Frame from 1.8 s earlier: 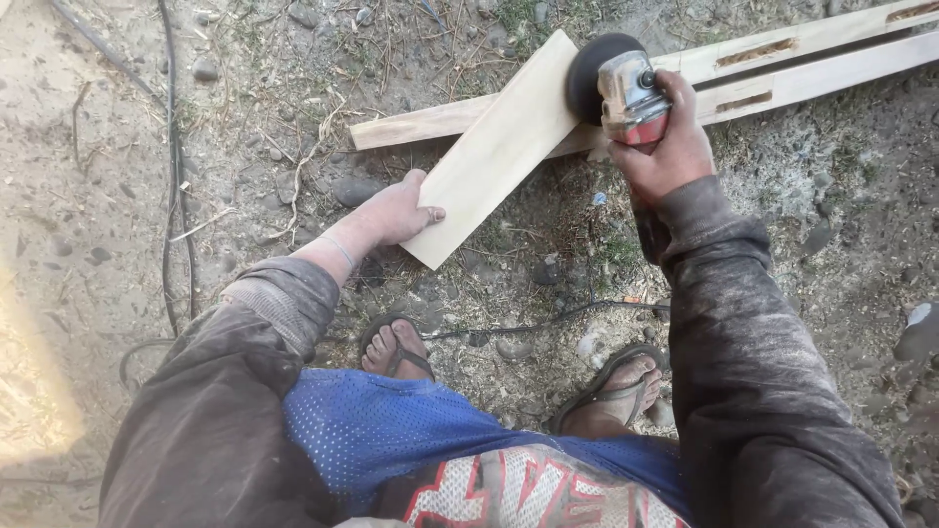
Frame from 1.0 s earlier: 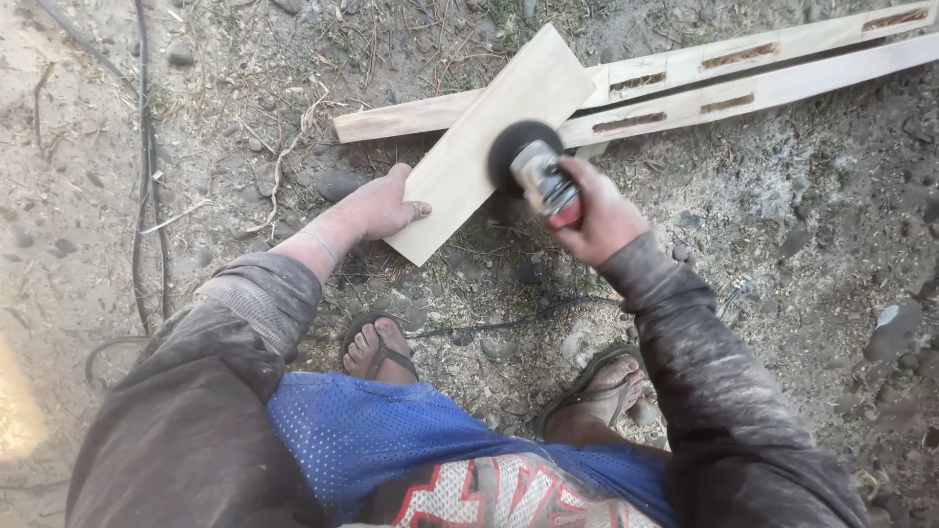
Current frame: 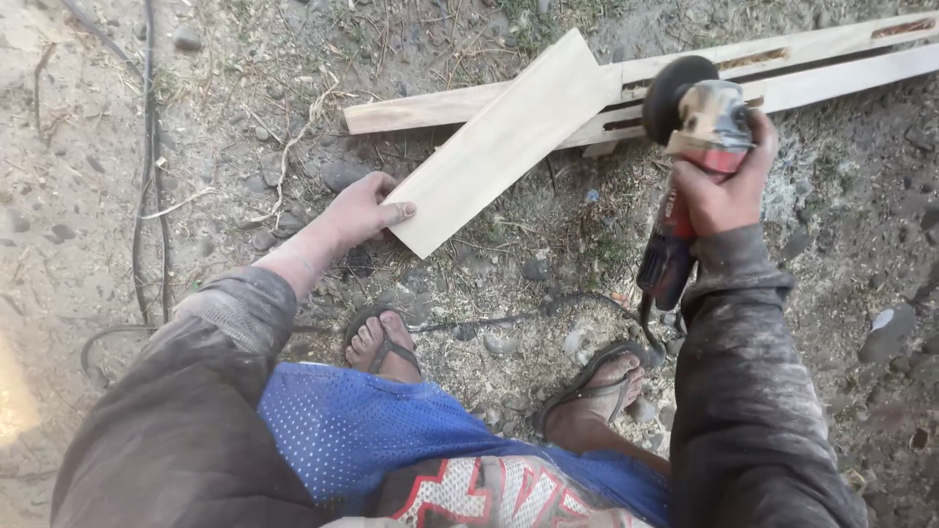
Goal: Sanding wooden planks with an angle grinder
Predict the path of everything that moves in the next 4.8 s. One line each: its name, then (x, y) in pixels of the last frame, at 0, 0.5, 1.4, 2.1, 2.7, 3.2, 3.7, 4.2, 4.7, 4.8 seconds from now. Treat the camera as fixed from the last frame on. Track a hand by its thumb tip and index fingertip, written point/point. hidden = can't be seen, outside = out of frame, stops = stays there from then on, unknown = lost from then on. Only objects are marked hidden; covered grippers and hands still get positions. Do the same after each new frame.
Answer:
red angle grinder: (704, 161) (671, 197) (540, 219) (593, 180) (481, 231) (622, 159) (500, 225) (645, 148) (600, 224) (539, 256)
short wide wooden board: (499, 144) (491, 137) (492, 114) (515, 121) (513, 117) (512, 127) (504, 118) (522, 128) stops
left hand: (408, 209)/(396, 191) (397, 219)/(417, 177) (403, 201)/(404, 168) (419, 201)/(413, 171) (421, 198)/(414, 174) (413, 201)/(411, 175) (406, 194)/(407, 164) (416, 201)/(416, 175) (411, 190)/(419, 166) (411, 190)/(419, 162)
right hand: (681, 167)/(743, 104) (666, 200)/(720, 140) (533, 251)/(547, 160) (571, 212)/(596, 120) (486, 265)/(481, 186) (601, 191)/(628, 107) (508, 259)/(498, 180) (626, 184)/(655, 97) (597, 250)/(606, 176) (542, 283)/(544, 219)

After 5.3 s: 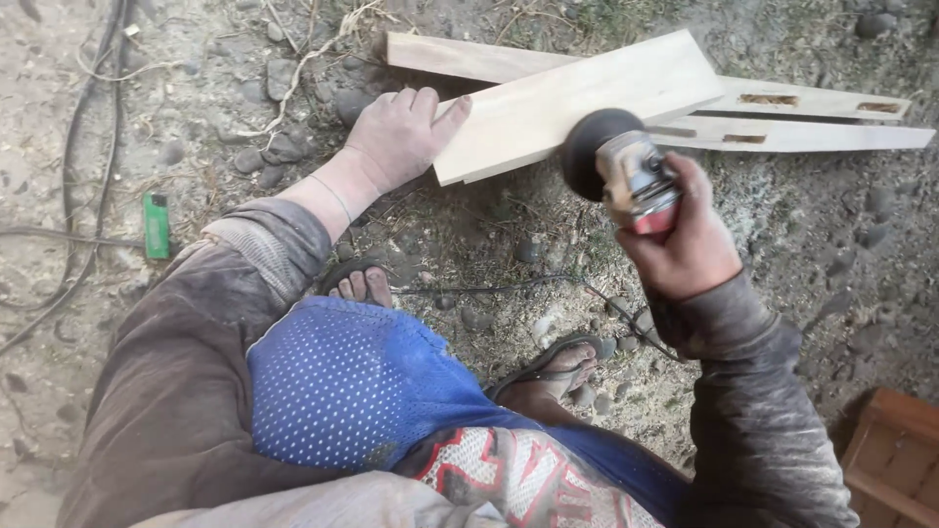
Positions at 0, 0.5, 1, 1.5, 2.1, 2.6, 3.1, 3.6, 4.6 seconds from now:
red angle grinder: (638, 194) (680, 183) (604, 198) (601, 194) (692, 171) (737, 326) (728, 342) (747, 323) (696, 250)
short wide wooden board: (577, 107) (566, 105) (571, 102) (565, 90) (565, 100) (650, 58) hidden hidden hidden
long slotted wooden plank: (734, 135) (734, 135) (734, 135) (734, 135) (734, 135) (734, 135) (716, 145) (688, 180) (676, 216)
left hand: (445, 118)/(461, 89) (436, 114)/(452, 88) (437, 112)/(454, 86) (443, 143)/(453, 114) (427, 142)/(453, 117) (555, 110)/(537, 92) (638, 153)/(674, 118) (549, 200)/(566, 172) (528, 219)/(534, 203)
right hand: (625, 232)/(667, 156) (658, 204)/(709, 142) (590, 222)/(621, 172) (578, 226)/(613, 162) (661, 187)/(733, 132) (754, 318)/(764, 302) (756, 341)/(735, 313) (766, 319)/(765, 307) (678, 276)/(714, 237)

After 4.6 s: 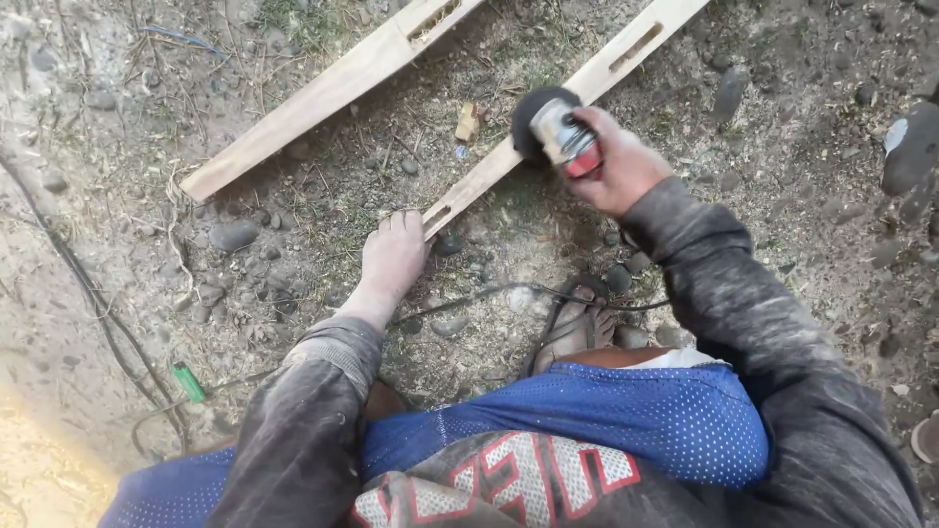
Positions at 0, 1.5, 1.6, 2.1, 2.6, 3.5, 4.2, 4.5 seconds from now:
red angle grinder: (566, 141) (700, 43) (741, 18) (488, 204) (441, 243) (497, 193) (548, 131) (417, 246)
long slotted wooden plank: (602, 73) (599, 64) (596, 70) (566, 69) (555, 55) (572, 45) (576, 52) (547, 61)
left hand: (422, 234)/(410, 222) (414, 233)/(405, 218) (411, 234)/(404, 220) (333, 187)/(385, 212) (319, 192)/(381, 220) (393, 244)/(390, 230) (377, 203)/(382, 230) (343, 187)/(380, 222)
right hand: (570, 182)/(575, 110) (687, 98)/(724, 9) (723, 55)/outside (510, 228)/(495, 176) (475, 262)/(440, 218) (513, 230)/(500, 166) (554, 167)/(561, 98) (452, 265)/(423, 223)

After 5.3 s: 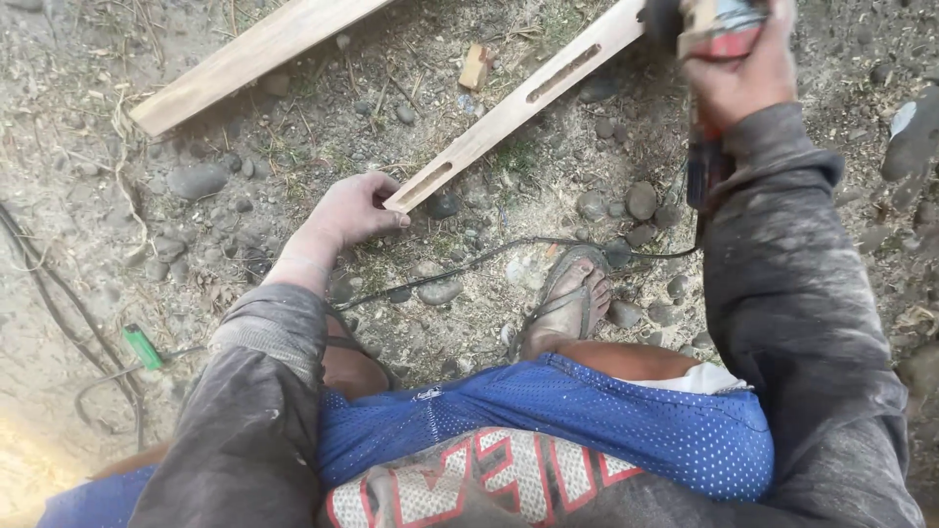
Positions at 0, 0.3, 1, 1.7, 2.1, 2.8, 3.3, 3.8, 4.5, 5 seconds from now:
red angle grinder: (716, 44) (736, 94) (494, 208) (445, 244) (578, 136) (753, 85) (608, 131) (486, 208) (507, 172) (772, 55)
long slotted wooden plank: (594, 47) (605, 24) (586, 37) (572, 53) (601, 27) (597, 26) (595, 42) (579, 44) (585, 37) (584, 30)
left hand: (403, 227)/(396, 196) (391, 202)/(393, 185) (389, 200)/(394, 190) (389, 204)/(398, 199) (389, 198)/(397, 194) (396, 205)/(393, 172) (388, 208)/(388, 162) (396, 216)/(381, 162) (381, 213)/(380, 162) (381, 212)/(375, 165)
right hand: (695, 65)/outside (718, 87)/(808, 6) (521, 247)/(500, 184) (490, 274)/(447, 238) (592, 192)/(591, 114) (735, 95)/(815, 27) (593, 172)/(629, 98) (520, 247)/(493, 188) (529, 214)/(518, 142) (739, 51)/outside

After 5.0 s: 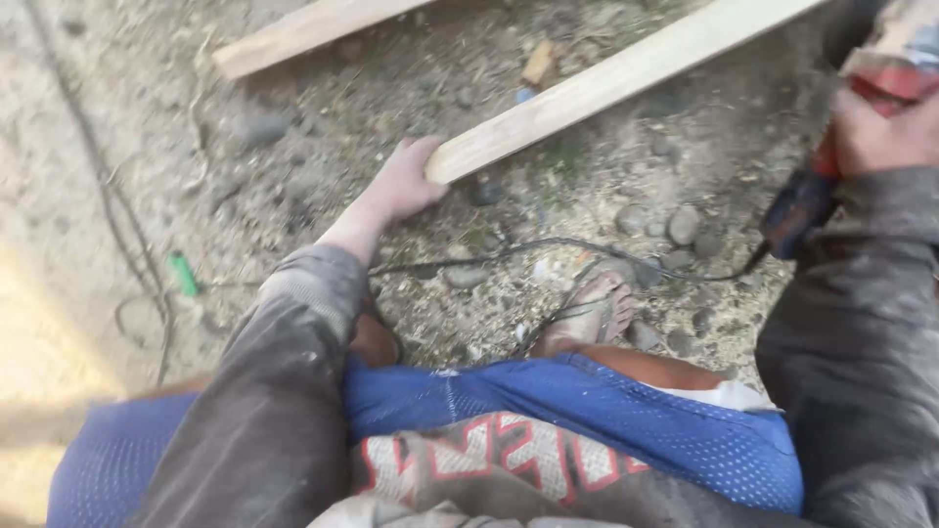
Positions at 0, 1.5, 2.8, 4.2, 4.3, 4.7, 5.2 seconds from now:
red angle grinder: (873, 103) (605, 134) (830, 36) (608, 86) (583, 96) (609, 125) (400, 165)
long slotted wooden plank: (675, 47) (683, 51) (688, 44) outside (512, 4) (497, 50) (425, 74)
left hand: (437, 194)/(440, 148) (457, 185)/(456, 140) (448, 175)/(464, 134) (300, 119)/(291, 92) (294, 125)/(274, 92) (314, 173)/(271, 144) (233, 145)/(298, 139)
right hand: (837, 93)/(922, 41) (602, 179)/(632, 98) (810, 54)/outside (594, 105)/outside (576, 114)/outside (597, 140)/(657, 47) (403, 193)/(390, 114)

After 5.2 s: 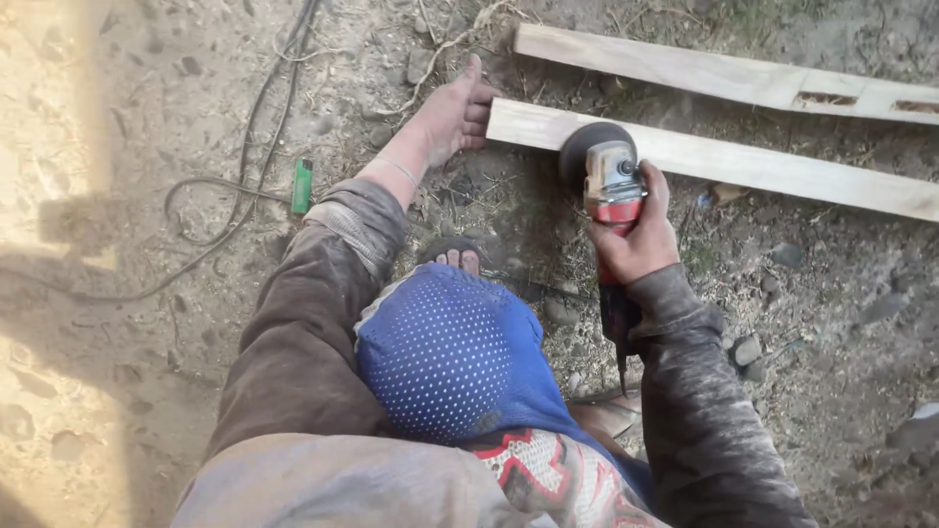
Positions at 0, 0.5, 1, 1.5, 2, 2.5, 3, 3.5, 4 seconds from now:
red angle grinder: (615, 202) (649, 211) (540, 174) (681, 206) (526, 175) (795, 229) (672, 181) (850, 225) (799, 189)
long slotted wooden plank: (719, 161) (726, 158) (734, 175) (721, 158) (727, 158) (753, 161) (693, 143) (715, 153) (708, 152)
left hand: (471, 58)/(506, 94) (485, 113)/(492, 107) (446, 60)/(511, 113) (416, 58)/(485, 107) (436, 53)/(505, 103) (494, 114)/(492, 100) (435, 78)/(419, 65) (433, 100)/(436, 70) (433, 96)/(440, 66)
right hand: (595, 226)/(646, 159) (627, 229)/(673, 173) (537, 221)/(561, 147) (656, 224)/(713, 171) (537, 220)/(554, 150) (771, 233)/(841, 198) (637, 216)/(703, 154) (817, 246)/(902, 203) (775, 230)/(852, 171)

